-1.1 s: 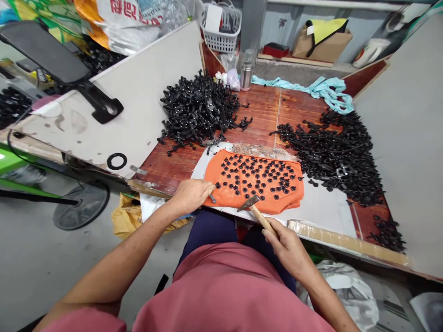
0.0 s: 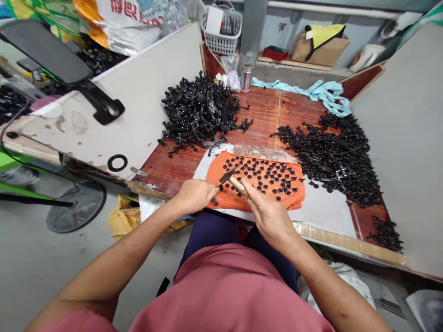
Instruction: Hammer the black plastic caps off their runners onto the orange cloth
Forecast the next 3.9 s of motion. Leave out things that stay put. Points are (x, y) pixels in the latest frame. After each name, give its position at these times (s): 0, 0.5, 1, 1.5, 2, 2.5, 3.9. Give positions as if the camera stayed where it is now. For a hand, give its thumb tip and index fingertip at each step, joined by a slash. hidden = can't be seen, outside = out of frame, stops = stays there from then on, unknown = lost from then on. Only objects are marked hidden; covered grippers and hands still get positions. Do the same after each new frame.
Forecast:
wooden-handled hammer: (245, 192) (242, 190) (241, 194) (272, 205) (272, 209) (268, 206) (249, 188)
black plastic runner with caps: (217, 194) (217, 194) (216, 195) (217, 179) (220, 181) stops
left hand: (217, 188)/(212, 197) (217, 188)/(211, 198) (217, 190)/(212, 199) (211, 182)/(216, 170) (219, 182)/(220, 185) stops
right hand: (250, 201)/(241, 180) (249, 199)/(240, 180) (250, 204)/(237, 184) (272, 212)/(267, 191) (273, 215)/(266, 195) (270, 214)/(263, 194) (253, 199)/(245, 179)

